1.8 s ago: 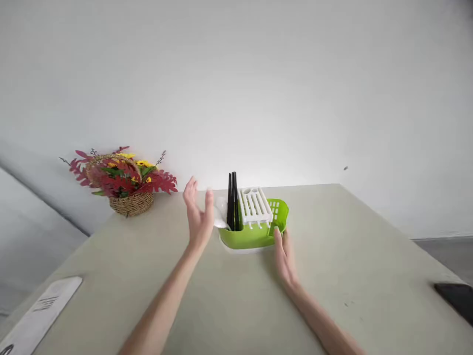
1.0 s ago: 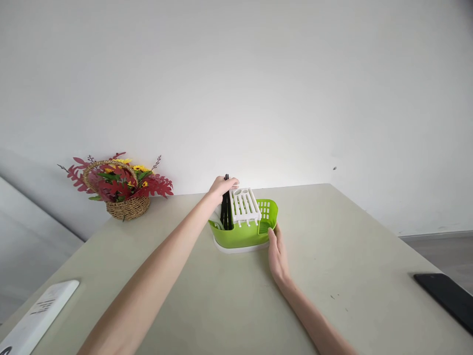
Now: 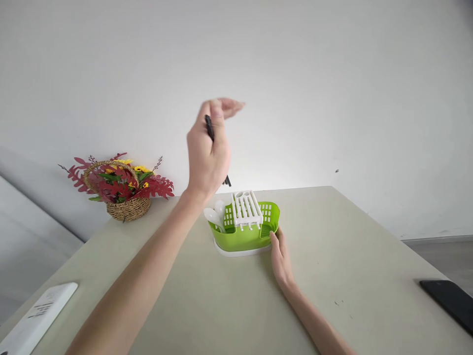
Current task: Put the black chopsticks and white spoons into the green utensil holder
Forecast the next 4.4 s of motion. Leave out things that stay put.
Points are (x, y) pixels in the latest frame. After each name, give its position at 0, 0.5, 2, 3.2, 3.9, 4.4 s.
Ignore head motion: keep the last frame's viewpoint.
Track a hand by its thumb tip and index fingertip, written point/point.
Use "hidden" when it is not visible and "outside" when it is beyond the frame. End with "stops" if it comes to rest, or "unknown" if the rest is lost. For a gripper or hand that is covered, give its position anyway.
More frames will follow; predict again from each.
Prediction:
bunch of black chopsticks: (218, 151) (171, 217) (136, 291) (157, 261) stops
left hand: (218, 99)/(237, 109) (190, 175)/(194, 180) (171, 237)/(173, 225) (228, 211)/(229, 203) (227, 211)/(228, 208) (229, 207)/(225, 210)

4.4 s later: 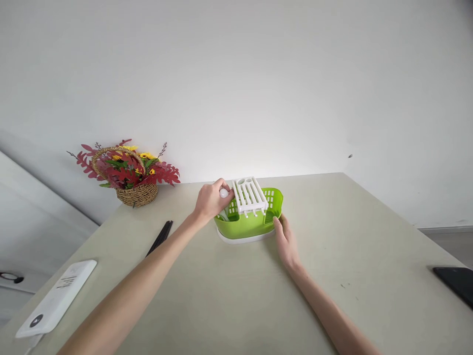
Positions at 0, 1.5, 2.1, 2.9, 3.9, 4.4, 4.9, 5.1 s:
bunch of white spoons: (223, 201) (222, 200) (223, 202) (179, 193) (172, 255) (169, 258) (166, 261) (174, 258)
left hand: (233, 191)/(229, 195) (229, 188)/(222, 193) (230, 197)/(223, 201) (167, 168)/(169, 181) (188, 230)/(185, 234) (188, 233)/(183, 237) (194, 229)/(187, 228) (202, 209)/(196, 208)

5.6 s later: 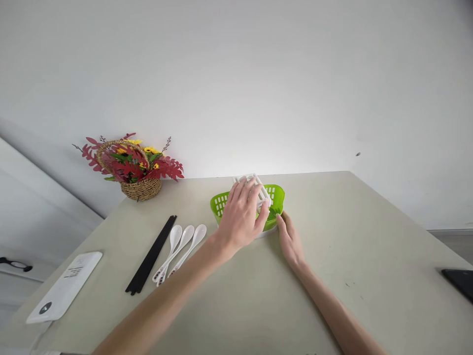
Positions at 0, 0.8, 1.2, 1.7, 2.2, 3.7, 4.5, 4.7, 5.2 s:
green utensil holder with white rack: (248, 209) (195, 191) (186, 189) stops
left hand: (267, 203)/(269, 188) (184, 177)/(191, 170) (170, 182)/(173, 171) (259, 232)/(261, 213) (263, 244)/(264, 222) (262, 243)/(266, 227) (262, 243)/(266, 231) stops
right hand: (279, 215)/(276, 207) (276, 220)/(277, 210) (273, 222)/(275, 212) (271, 227)/(272, 213) (267, 234)/(264, 217) (266, 236)/(260, 221) stops

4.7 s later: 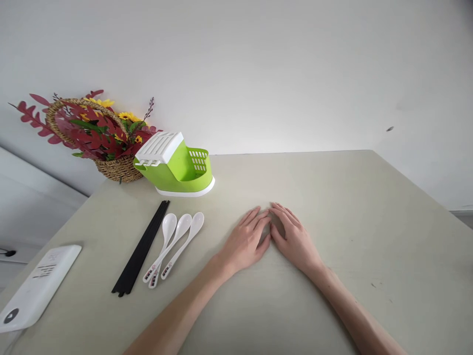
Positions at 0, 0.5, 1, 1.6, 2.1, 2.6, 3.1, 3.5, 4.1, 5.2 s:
bunch of black chopsticks: (142, 248) (142, 248) (142, 248) (142, 248) (142, 248) (142, 248) (142, 248) (142, 248) (142, 248) (142, 238)
left hand: (270, 236)/(275, 221) (270, 236)/(275, 222) (270, 236)/(275, 222) (270, 236)/(275, 222) (269, 239)/(275, 225) (265, 283)/(275, 254) (222, 337)/(243, 307) (124, 282)/(114, 264) (143, 266)/(123, 249) (131, 258)/(128, 259)

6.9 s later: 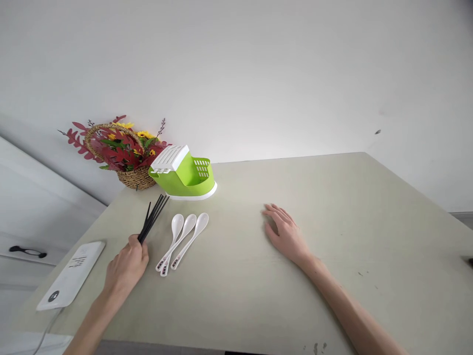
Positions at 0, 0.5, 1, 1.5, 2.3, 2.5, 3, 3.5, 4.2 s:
bunch of black chopsticks: (147, 228) (193, 232) (241, 237) (246, 242) (245, 246) stops
left hand: (145, 242)/(142, 241) (196, 242)/(194, 246) (234, 249)/(234, 246) (240, 252)/(240, 242) (236, 250)/(229, 238) (220, 243)/(215, 232) (192, 246)/(171, 230) (188, 242)/(170, 227) (185, 240)/(175, 234)

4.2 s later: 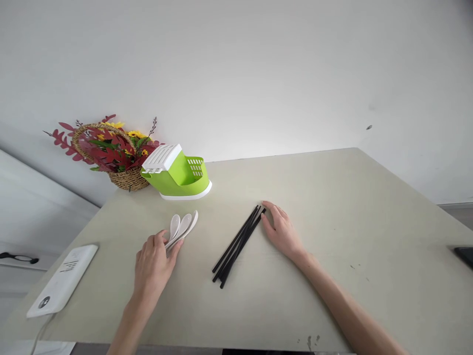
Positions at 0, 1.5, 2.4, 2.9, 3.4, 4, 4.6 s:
bunch of white spoons: (174, 237) (230, 233) (275, 236) (276, 239) (274, 250) stops
left hand: (179, 241)/(169, 235) (227, 243)/(229, 238) (265, 246)/(271, 242) (266, 250)/(271, 245) (274, 259)/(269, 239) (197, 170)/(179, 152) (175, 165)/(171, 154)
right hand: (263, 215)/(261, 204) (287, 205)/(281, 203) (293, 205)/(290, 202) (294, 206)/(290, 202) (293, 206)/(290, 202) (303, 204)/(301, 200) (314, 202)/(318, 201)

